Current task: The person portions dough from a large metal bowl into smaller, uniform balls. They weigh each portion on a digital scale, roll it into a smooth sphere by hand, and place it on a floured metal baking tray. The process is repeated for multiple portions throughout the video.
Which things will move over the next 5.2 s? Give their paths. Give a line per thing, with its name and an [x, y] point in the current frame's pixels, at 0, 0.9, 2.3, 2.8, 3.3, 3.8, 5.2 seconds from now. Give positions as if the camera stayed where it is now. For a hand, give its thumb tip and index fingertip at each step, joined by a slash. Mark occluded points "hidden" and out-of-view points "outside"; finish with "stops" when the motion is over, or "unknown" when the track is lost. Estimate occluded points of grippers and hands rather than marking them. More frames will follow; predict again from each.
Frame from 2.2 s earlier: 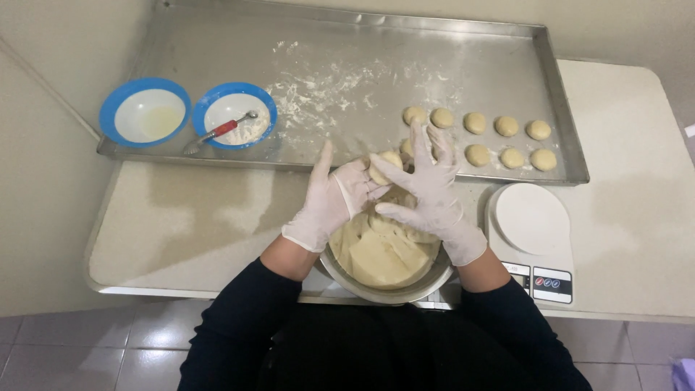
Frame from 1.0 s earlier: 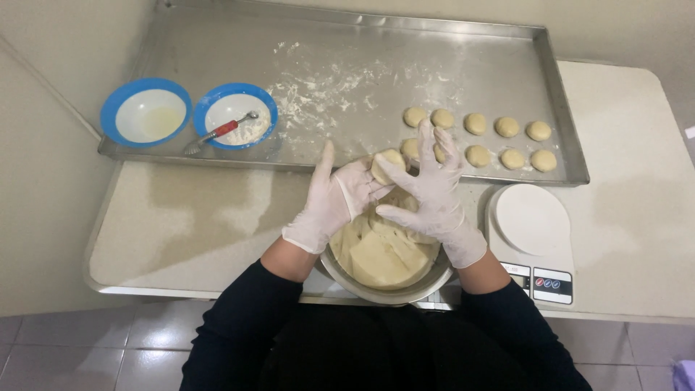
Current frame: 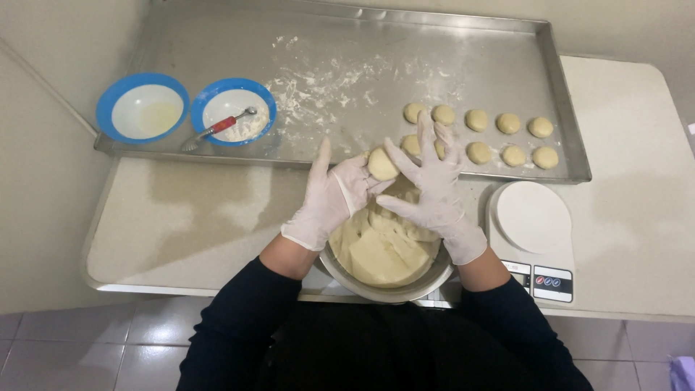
round dough ball: [382, 164] [393, 175] [522, 120] [543, 100] [533, 101] stops
left hand: [322, 137]/[392, 145] [331, 142]/[400, 152] [319, 129]/[376, 125] [319, 130]/[373, 128] [314, 128]/[370, 126] [324, 123]/[371, 123] [312, 127]/[365, 125]
right hand: [373, 205]/[384, 145] [385, 192]/[393, 168] [531, 111]/[528, 109] [542, 92]/[548, 86] [533, 95]/[537, 87] [545, 81]/[543, 83] [548, 95]/[535, 85]

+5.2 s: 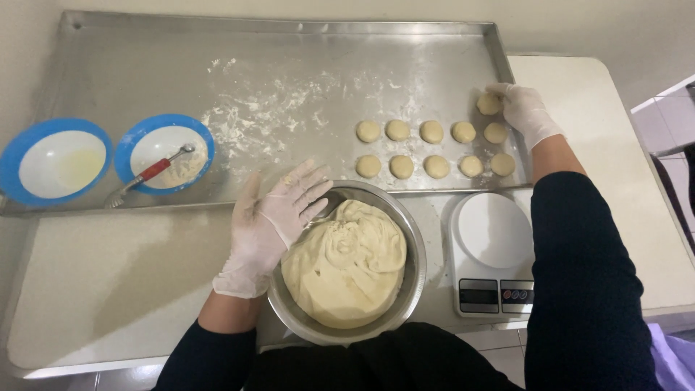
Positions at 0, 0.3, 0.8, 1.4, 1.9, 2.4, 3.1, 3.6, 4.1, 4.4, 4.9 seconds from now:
left hand: [250, 173]/[311, 162] [243, 174]/[304, 161] [236, 174]/[299, 156] [242, 171]/[303, 154] [237, 170]/[299, 152] [231, 168]/[294, 149] [229, 161]/[287, 141] [220, 165]/[281, 138] [202, 177]/[264, 148] [213, 183]/[266, 161] [232, 184]/[284, 171]
right hand: [503, 98]/[489, 88] [512, 92]/[495, 82] [505, 106]/[496, 95] [492, 92]/[510, 89] [492, 89]/[513, 87] [497, 86]/[516, 87] [482, 92]/[504, 81] [491, 114]/[482, 98] [476, 137]/[478, 106] [436, 174]/[422, 144] [343, 260]/[331, 219]

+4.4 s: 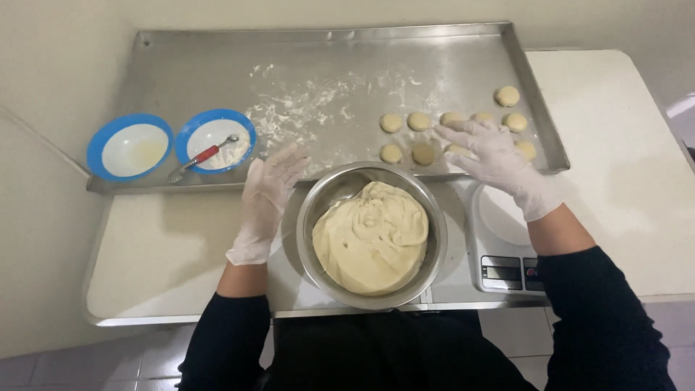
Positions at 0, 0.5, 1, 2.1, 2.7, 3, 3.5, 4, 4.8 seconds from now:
left hand: [251, 159]/[294, 144] [265, 164]/[309, 155] [272, 165]/[314, 155] [274, 168]/[323, 158] [280, 170]/[327, 163] [281, 169]/[325, 163] [281, 169]/[327, 162] [280, 166]/[323, 161] [279, 168]/[319, 163]
right hand: [448, 157]/[435, 130] [362, 237]/[351, 200] [358, 220]/[358, 205] [352, 253]/[352, 205] [340, 208]/[356, 209] [340, 230]/[340, 213] [344, 236]/[337, 196] [369, 181]/[388, 200] [330, 225]/[326, 210]

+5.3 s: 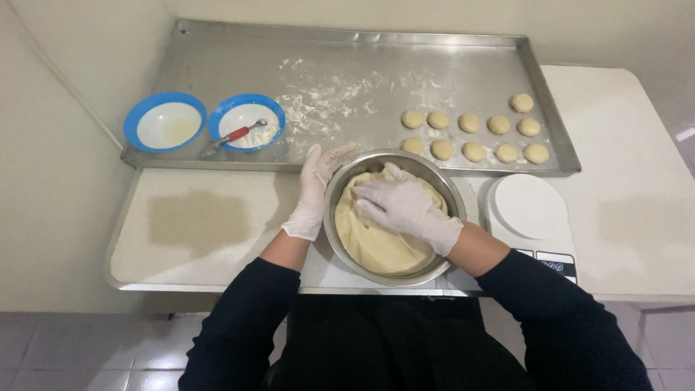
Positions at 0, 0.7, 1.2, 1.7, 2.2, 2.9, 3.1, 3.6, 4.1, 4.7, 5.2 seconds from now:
left hand: [317, 145]/[355, 145] [317, 147]/[353, 147] [317, 147]/[352, 147] [335, 148]/[358, 152] [346, 149]/[358, 149] [340, 150]/[351, 151] [341, 149]/[352, 150] [349, 151]/[360, 152] [346, 152]/[359, 154] stops
right hand: [360, 207]/[356, 192] [352, 229]/[349, 203] [357, 228]/[354, 205] [350, 202]/[357, 208] [373, 183]/[366, 163] [364, 219]/[353, 189] [361, 227]/[360, 207] [363, 206]/[365, 199] [367, 211]/[368, 193] [378, 225]/[358, 200] [375, 221]/[380, 200]

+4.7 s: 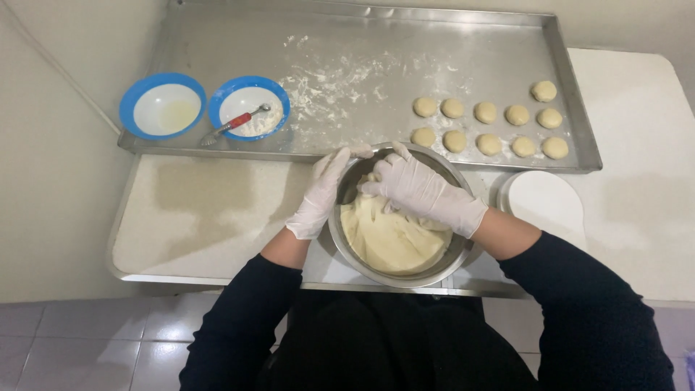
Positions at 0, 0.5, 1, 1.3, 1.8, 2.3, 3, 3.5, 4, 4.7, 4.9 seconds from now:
small irregular dough piece: hidden hidden hidden hidden hidden hidden hidden [373, 184] [397, 167] [418, 158] [448, 137]
left hand: [354, 145]/[365, 145] [351, 146]/[369, 149] [357, 149]/[375, 150] [356, 151]/[374, 152] [357, 152]/[375, 153] [357, 153]/[375, 151] [358, 152]/[376, 152] [357, 150]/[375, 151] [360, 151]/[375, 153] [363, 154]/[376, 151] [364, 156]/[373, 153]
right hand: [385, 218]/[365, 192] [383, 215]/[388, 193] [381, 196]/[384, 190] [383, 196]/[392, 199] [385, 189]/[393, 193] [393, 180]/[393, 181] [393, 182]/[395, 168] [360, 202]/[372, 181] [385, 188]/[388, 173] [398, 174]/[403, 154] [417, 151]/[432, 130]

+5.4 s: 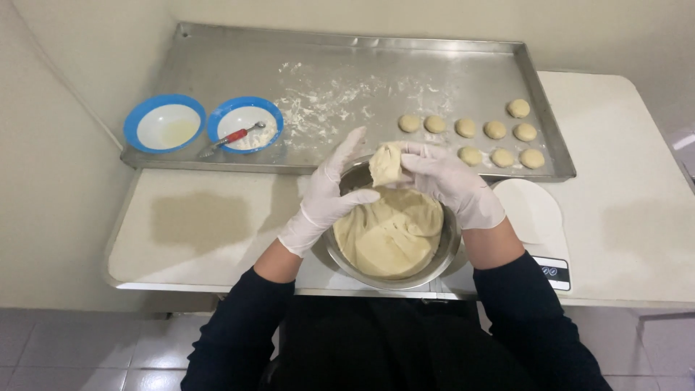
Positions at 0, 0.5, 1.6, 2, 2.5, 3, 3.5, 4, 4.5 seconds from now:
small irregular dough piece: [386, 165] [382, 186] [375, 173] [367, 174] [372, 177] [371, 174] [375, 190] [377, 192] [363, 169]
left hand: [380, 200]/[359, 129] [390, 206]/[389, 170] [374, 187]/[372, 169] [365, 175]/[360, 170] [369, 182]/[365, 167] [368, 186]/[362, 156] [387, 213]/[383, 156] [381, 194]/[381, 192] [362, 177]/[365, 152]
right hand: [399, 157]/[384, 148] [381, 188]/[381, 175] [406, 144]/[373, 156] [397, 157]/[388, 166] [373, 194]/[378, 163] [379, 189]/[387, 169] [376, 200]/[379, 172] [388, 212]/[390, 194] [386, 196]/[385, 191]

